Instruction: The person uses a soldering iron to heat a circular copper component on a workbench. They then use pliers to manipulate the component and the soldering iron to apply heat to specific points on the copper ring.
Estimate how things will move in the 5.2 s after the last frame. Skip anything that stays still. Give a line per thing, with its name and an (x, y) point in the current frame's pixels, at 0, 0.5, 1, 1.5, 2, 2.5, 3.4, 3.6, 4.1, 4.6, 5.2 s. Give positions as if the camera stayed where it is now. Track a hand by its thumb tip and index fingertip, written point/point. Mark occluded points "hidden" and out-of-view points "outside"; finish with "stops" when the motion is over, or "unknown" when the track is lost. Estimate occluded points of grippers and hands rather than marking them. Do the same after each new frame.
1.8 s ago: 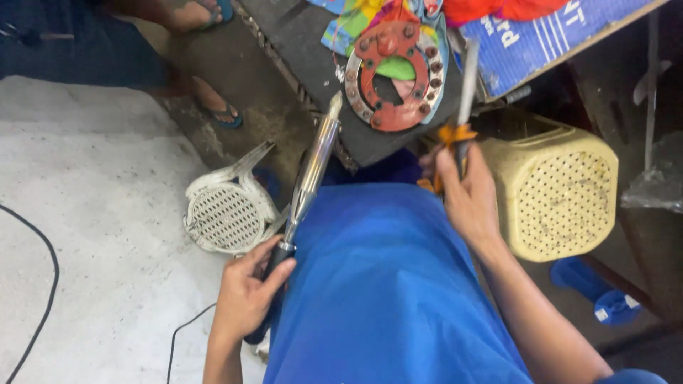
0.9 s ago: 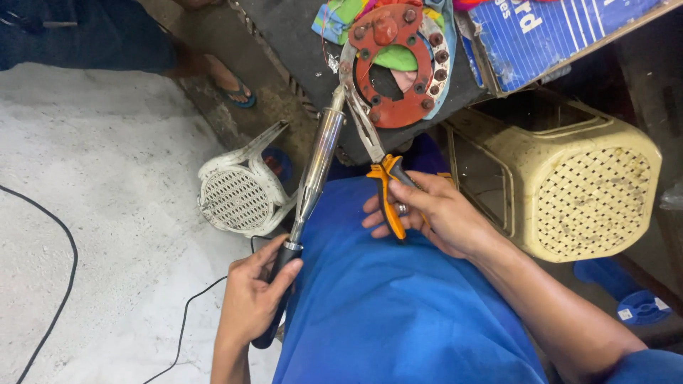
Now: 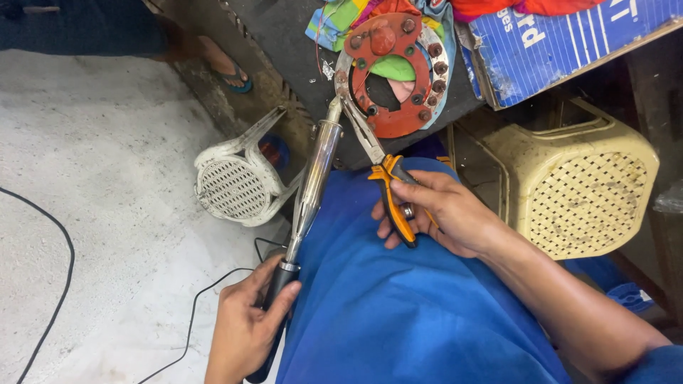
large soldering iron with black handle: (300, 231) (297, 230) (301, 228) (301, 229) (303, 229) (306, 230) (296, 233) (285, 231) (245, 230) (207, 209) (205, 203)
orange-handled long-nose pliers: (385, 169) (403, 154) (476, 96) (418, 163) (409, 154) (401, 150) (404, 158) (392, 161) (420, 173) (448, 204) (378, 216)
left hand: (296, 287)/(286, 255) (295, 285)/(281, 254) (299, 282)/(288, 254) (298, 283)/(288, 252) (301, 284)/(289, 256) (306, 284)/(292, 255) (293, 291)/(285, 259) (280, 289)/(271, 255) (235, 284)/(236, 254) (190, 254)/(201, 227) (181, 245)/(199, 215)
right hand: (393, 184)/(384, 202) (410, 167)/(415, 183) (466, 137)/(467, 122) (417, 192)/(411, 194) (411, 179)/(434, 193) (403, 179)/(424, 180) (407, 182)/(401, 180) (390, 183)/(401, 195) (409, 218)/(403, 171) (431, 210)/(420, 206) (371, 225)/(366, 230)

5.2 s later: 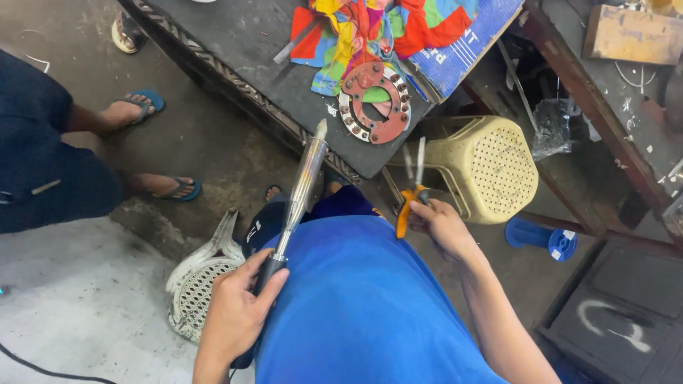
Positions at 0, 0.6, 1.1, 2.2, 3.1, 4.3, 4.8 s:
large soldering iron with black handle: (288, 229) (306, 240) (342, 237) (378, 232) (388, 231) (374, 232) (377, 230)
orange-handled long-nose pliers: (414, 194) (415, 177) (407, 176) (411, 167) (409, 167) (405, 168) (404, 162)
left hand: (285, 271)/(278, 252) (307, 279)/(303, 265) (352, 267)/(337, 255) (396, 263)/(375, 256) (409, 257)/(381, 246) (389, 260)/(365, 254) (394, 263)/(369, 257)
right hand: (412, 204)/(409, 211) (411, 187)/(398, 196) (402, 191)/(414, 205) (411, 181)/(410, 190) (412, 182)/(425, 191) (405, 184)/(415, 197) (408, 178)/(419, 186)

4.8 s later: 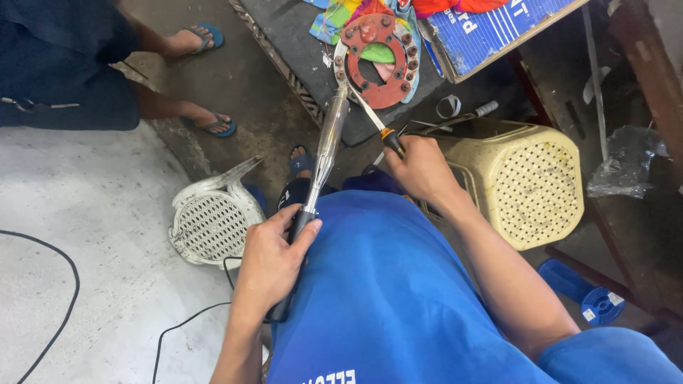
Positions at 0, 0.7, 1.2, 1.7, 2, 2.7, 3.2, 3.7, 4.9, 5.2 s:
large soldering iron with black handle: (315, 189) (317, 189) (316, 190) (315, 192) (315, 189) (316, 191) (315, 191) (316, 191) (273, 180) (245, 172)
orange-handled long-nose pliers: (387, 134) (391, 136) (392, 134) (426, 121) (455, 176) (387, 138) (387, 139) (383, 138) (414, 167) (425, 166)
left hand: (315, 226)/(302, 214) (317, 222)/(306, 213) (316, 224)/(305, 212) (315, 225)/(304, 213) (317, 219)/(302, 201) (317, 224)/(314, 219) (318, 223)/(316, 219) (319, 222)/(318, 221) (262, 217)/(264, 199) (233, 205)/(242, 188)
right hand: (386, 153)/(398, 166) (390, 154)/(401, 166) (390, 154)/(399, 170) (413, 140)/(425, 153) (446, 183)/(440, 190) (385, 151)/(401, 177) (383, 150)/(395, 176) (380, 149)/(384, 172) (409, 178)/(396, 176) (413, 175)/(415, 177)

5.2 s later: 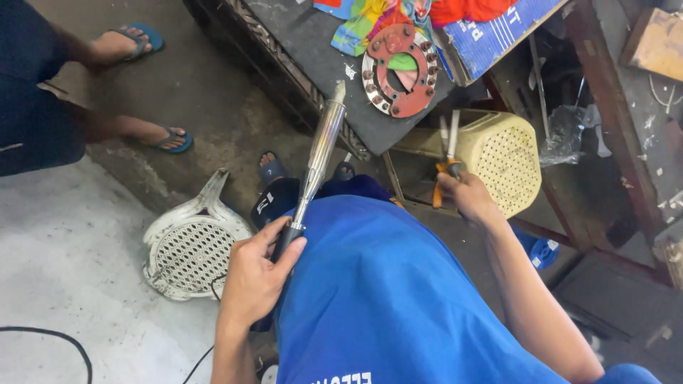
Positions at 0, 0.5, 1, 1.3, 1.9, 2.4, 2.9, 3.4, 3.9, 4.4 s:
large soldering iron with black handle: (304, 203) (263, 184) (292, 184) (302, 180) (314, 206) (339, 204) (352, 207) (360, 209) (374, 213) (387, 217)
orange-handled long-nose pliers: (448, 166) (445, 168) (445, 166) (418, 169) (416, 155) (415, 154) (417, 153) (412, 152) (418, 145) (435, 144)
left hand: (304, 241)/(299, 219) (253, 226)/(248, 199) (276, 226)/(269, 206) (291, 220)/(283, 197) (311, 248)/(299, 226) (341, 240)/(332, 219) (355, 243)/(344, 229) (368, 246)/(345, 225) (385, 250)/(365, 232) (404, 251)/(381, 234)
right hand: (440, 176)/(437, 177) (434, 178)/(433, 192) (430, 168)/(426, 170) (411, 179)/(419, 188) (410, 168)/(423, 183) (411, 169)/(429, 183) (412, 167)/(429, 178) (408, 170)/(420, 175) (417, 161)/(433, 169) (433, 159)/(440, 171)

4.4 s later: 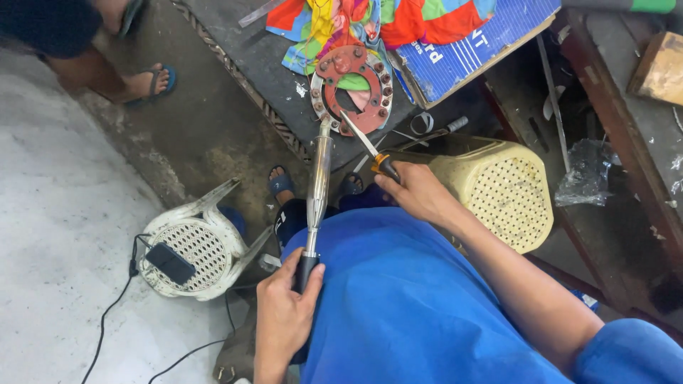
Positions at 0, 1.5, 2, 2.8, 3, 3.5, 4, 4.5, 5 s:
large soldering iron with black handle: (313, 230) (221, 198) (205, 210) (208, 207) (229, 208) (268, 216) (292, 220) (296, 221) (276, 223)
orange-handled long-nose pliers: (380, 161) (288, 174) (166, 145) (177, 130) (247, 123) (333, 127) (381, 114) (386, 106) (378, 125)
left hand: (321, 268)/(307, 248) (201, 242)/(203, 210) (181, 249)/(192, 219) (184, 246)/(195, 217) (211, 245)/(217, 218) (263, 255)/(260, 230) (296, 259)/(285, 236) (302, 259)/(288, 237) (277, 272)/(264, 240)
right hand: (377, 176)/(386, 190) (350, 198)/(352, 209) (320, 190)/(314, 198) (329, 184)/(332, 200) (363, 168)/(380, 180) (383, 165)/(401, 165) (386, 152)/(405, 149) (386, 149)/(405, 145) (378, 161)/(395, 160)

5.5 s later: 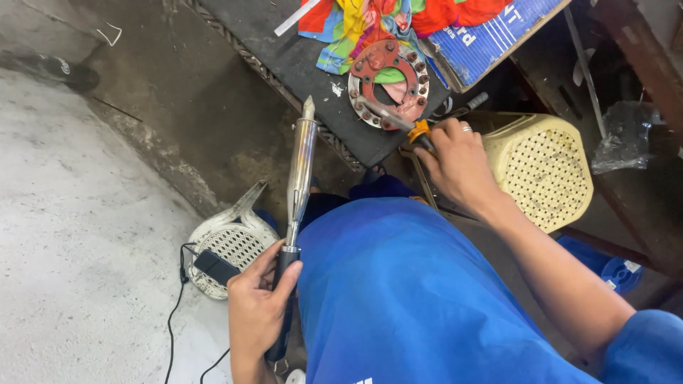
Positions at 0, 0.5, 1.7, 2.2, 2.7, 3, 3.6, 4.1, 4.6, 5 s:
large soldering iron with black handle: (293, 224) (273, 226) (252, 214) (246, 218) (255, 223) (252, 221) (246, 220) stops
orange-handled long-nose pliers: (418, 131) (438, 21) outside stops
red-brown ring component with studs: (388, 85) (388, 85) (385, 83) (394, 75) (428, 65) (452, 50) (411, 62) (415, 67) (421, 62) (409, 66)
left hand: (300, 266)/(287, 238) (269, 269)/(263, 238) (244, 257)/(241, 226) (238, 265)/(232, 231) (246, 270)/(237, 234) stops
right hand: (417, 151)/(433, 144) (450, 40)/(463, 58) (392, 110)/(404, 91) (407, 122)/(417, 109) (437, 122)/(469, 118) (447, 123)/(477, 113) (456, 121)/(440, 99) (455, 125)/(436, 102) (451, 132)/(432, 93) (443, 129)/(419, 94)

